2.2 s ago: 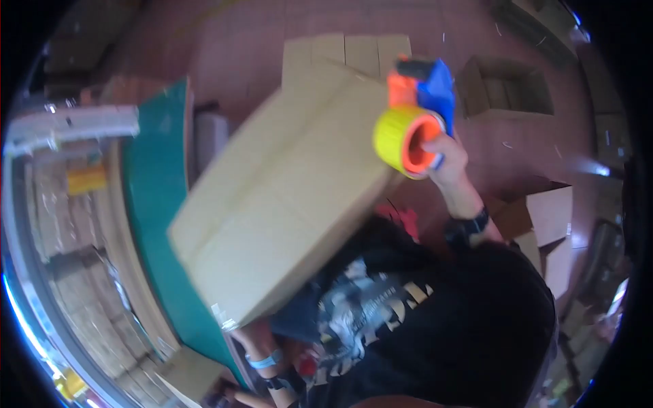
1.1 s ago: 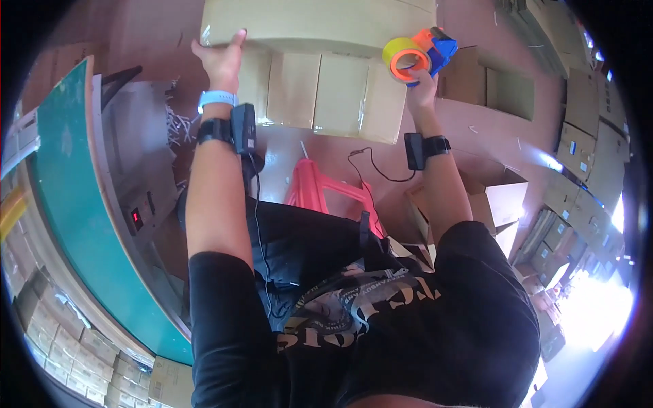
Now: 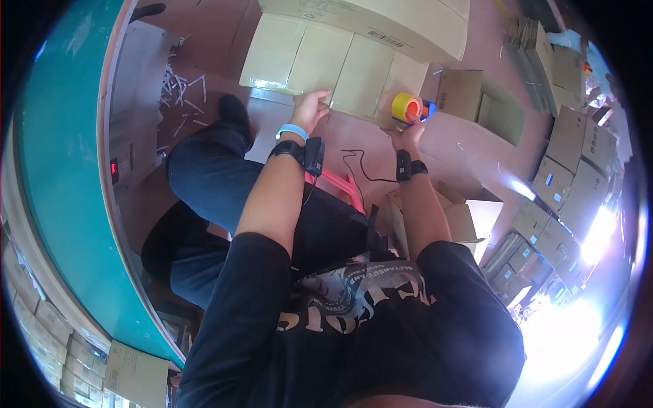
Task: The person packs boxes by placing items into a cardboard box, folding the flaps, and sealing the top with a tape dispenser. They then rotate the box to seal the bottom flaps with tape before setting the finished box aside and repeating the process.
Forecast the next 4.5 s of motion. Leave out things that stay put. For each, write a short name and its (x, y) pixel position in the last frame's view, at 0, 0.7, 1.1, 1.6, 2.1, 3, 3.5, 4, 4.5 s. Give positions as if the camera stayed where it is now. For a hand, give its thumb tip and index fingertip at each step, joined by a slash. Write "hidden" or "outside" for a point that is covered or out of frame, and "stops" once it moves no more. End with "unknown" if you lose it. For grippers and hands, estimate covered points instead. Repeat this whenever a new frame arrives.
blue and orange tape dispenser with yellow tape: (412, 109) (396, 98) (394, 92) (259, 157) (214, 193) (227, 177) (102, 252) (108, 262) (112, 290)
long sealed cardboard box: (367, 22) (367, 22) (367, 22) (367, 22) (367, 22) (367, 22) outside outside outside
sealed cardboard box: (298, 61) (298, 61) (298, 61) (298, 61) (298, 61) (298, 61) (298, 56) (307, 15) outside
sealed cardboard box: (377, 84) (377, 84) (377, 84) (377, 84) (377, 84) (377, 84) (383, 84) (392, 37) (388, 4)
left hand: (327, 89)/(325, 94) (283, 122)/(259, 88) (121, 243)/(90, 234) (273, 174)/(268, 150) (227, 208)/(217, 188) (236, 193)/(231, 173) (112, 269)/(95, 252) (118, 274)/(103, 256) (126, 268)/(94, 253)
right hand: (411, 113)/(405, 103) (392, 104)/(389, 99) (388, 94)/(395, 85) (296, 151)/(281, 131) (307, 104)/(305, 105) (362, 127)/(374, 117) (344, 105)/(349, 80) (361, 59)/(362, 38) (365, 14)/outside

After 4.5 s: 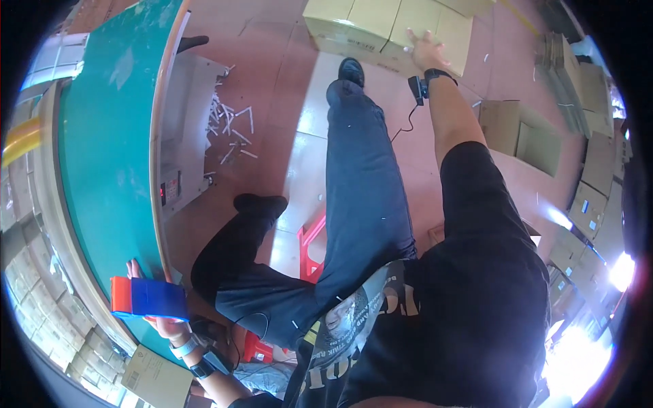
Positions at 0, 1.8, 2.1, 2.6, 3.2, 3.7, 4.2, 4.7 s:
blue and orange tape dispenser with yellow tape: (151, 300) (149, 230) (148, 236) (149, 257) (150, 250) (125, 267) (126, 249) (134, 251)
long sealed cardboard box: (464, 5) outside stops
sealed cardboard box: (428, 39) (444, 70) stops
left hand: (168, 283)/(138, 264) (159, 243)/(154, 234) (162, 247)/(158, 239) (158, 271)/(148, 252) (158, 264)/(151, 248) (136, 268)/(126, 256) (133, 253)/(127, 239) (144, 260)/(138, 248)
right hand: (407, 49)/(411, 32) (319, 162)/(297, 129) (316, 289)/(292, 282) (329, 285)/(316, 272) (306, 233)/(296, 196) (411, 202)/(415, 198) (409, 182)/(409, 170) (274, 214)/(266, 194)

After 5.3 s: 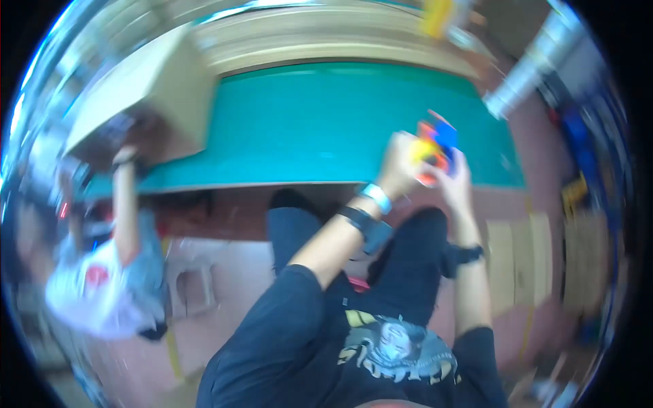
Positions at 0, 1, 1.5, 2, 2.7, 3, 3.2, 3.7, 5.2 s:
blue and orange tape dispenser with yellow tape: (434, 151) (424, 126) (419, 117) (421, 117) (417, 116) (418, 115) (419, 116) (414, 113) (422, 120)
left hand: (432, 165)/(429, 150) (261, 147)/(249, 140) (260, 145)/(247, 139) (261, 146)/(248, 140) (259, 147)/(247, 142) (258, 148)/(247, 142) (258, 147)/(249, 142) (192, 177)/(185, 178) (224, 134)/(204, 132)

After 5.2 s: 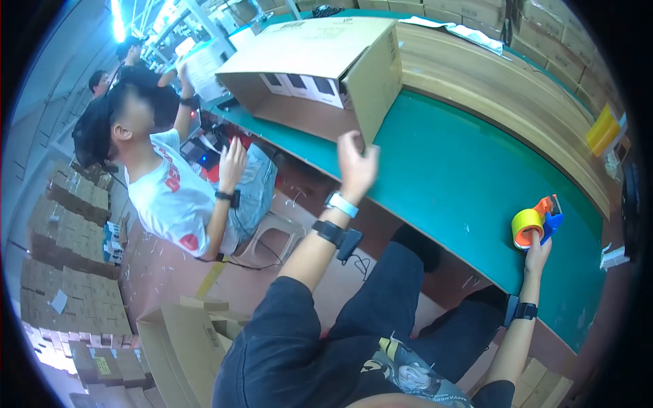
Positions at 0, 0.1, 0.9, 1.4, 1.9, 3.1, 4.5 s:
blue and orange tape dispenser with yellow tape: (537, 223) (534, 219) (533, 212) (531, 215) (531, 215) (533, 216) (524, 208)
long cardboard box with flaps: (316, 76) (316, 76) (316, 76) (316, 76) (316, 76) (316, 76) (329, 89)
white printed product box: (207, 69) (207, 69) (207, 69) (207, 69) hidden (287, 112) (330, 103)
left hand: (367, 142)/(349, 130) (380, 150)/(361, 137) (390, 163)/(386, 163) unknown
right hand: (535, 226)/(538, 218) (534, 224)/(537, 215) (531, 218)/(533, 211) (531, 220)/(532, 212) (531, 220)/(532, 213) (532, 220)/(533, 212) (524, 214)/(524, 208)

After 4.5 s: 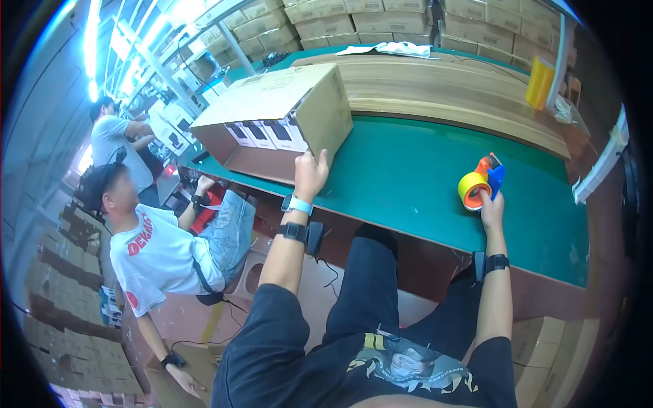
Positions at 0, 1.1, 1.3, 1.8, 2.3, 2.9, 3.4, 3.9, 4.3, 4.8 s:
blue and orange tape dispenser with yellow tape: (481, 183) (560, 158) (573, 94) (535, 97) (524, 166) (520, 156) (541, 142) (475, 155) (474, 149) (445, 150)
long cardboard box with flaps: (281, 120) (463, 174) (459, 172) (459, 183) (455, 186) (454, 190) (461, 202) (446, 198) (446, 198) (432, 189)
white printed product box: (287, 134) (487, 169) (490, 159) (491, 156) hidden hidden hidden hidden hidden hidden
left hand: (325, 150)/(321, 151) (342, 176)/(350, 147) (359, 152)/(346, 122) (446, 180)/(420, 118) (453, 176)/(427, 115) (433, 155)/(426, 122) (392, 133)/(390, 123) (416, 135)/(405, 123) (448, 118)/(446, 145) (363, 147)/(367, 160)
right hand: (482, 188)/(482, 183) (566, 150)/(544, 154) (577, 88)/(556, 81) (538, 92)/(530, 94) (532, 157)/(514, 156) (521, 153)/(521, 147) (529, 154)/(530, 133) (485, 165)/(487, 143) (482, 165)/(484, 142) (453, 158)/(453, 135)

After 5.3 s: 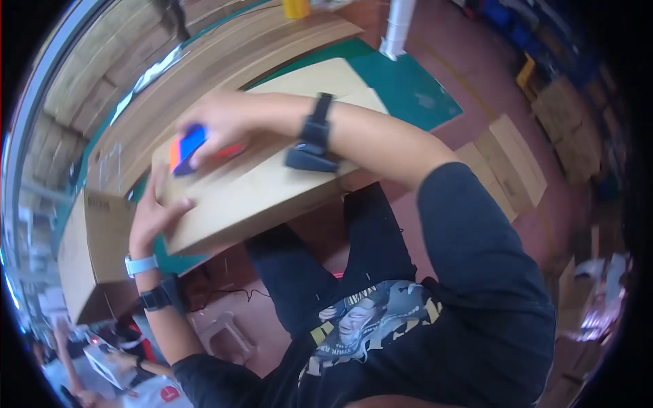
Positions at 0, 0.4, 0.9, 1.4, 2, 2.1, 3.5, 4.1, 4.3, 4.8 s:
blue and orange tape dispenser with yellow tape: (199, 150) (429, 74) (393, 65) (363, 61) (438, 189) (430, 189) (376, 256) (379, 58) (383, 59) (473, 175)
long cardboard box with flaps: (270, 158) (297, 145) (326, 138) (301, 141) (297, 153) (289, 153) (277, 169) (339, 161) (347, 161) (353, 175)
left hand: (176, 185)/(166, 156) (293, 148)/(270, 107) (377, 120)/(373, 102) (389, 168)/(380, 115) (385, 159)/(398, 121) (382, 159)/(407, 128) (277, 91)/(243, 95) (363, 129)/(331, 82) (361, 124)/(337, 77) (419, 158)/(436, 119)
right hand: (207, 160)/(195, 127) (426, 92)/(411, 69) (429, 127)/(410, 111) (356, 44)/(354, 50) (442, 173)/(440, 156) (441, 183)/(439, 166) (414, 245)/(366, 218) (383, 49)/(372, 50) (390, 52)/(390, 59) (486, 180)/(472, 152)

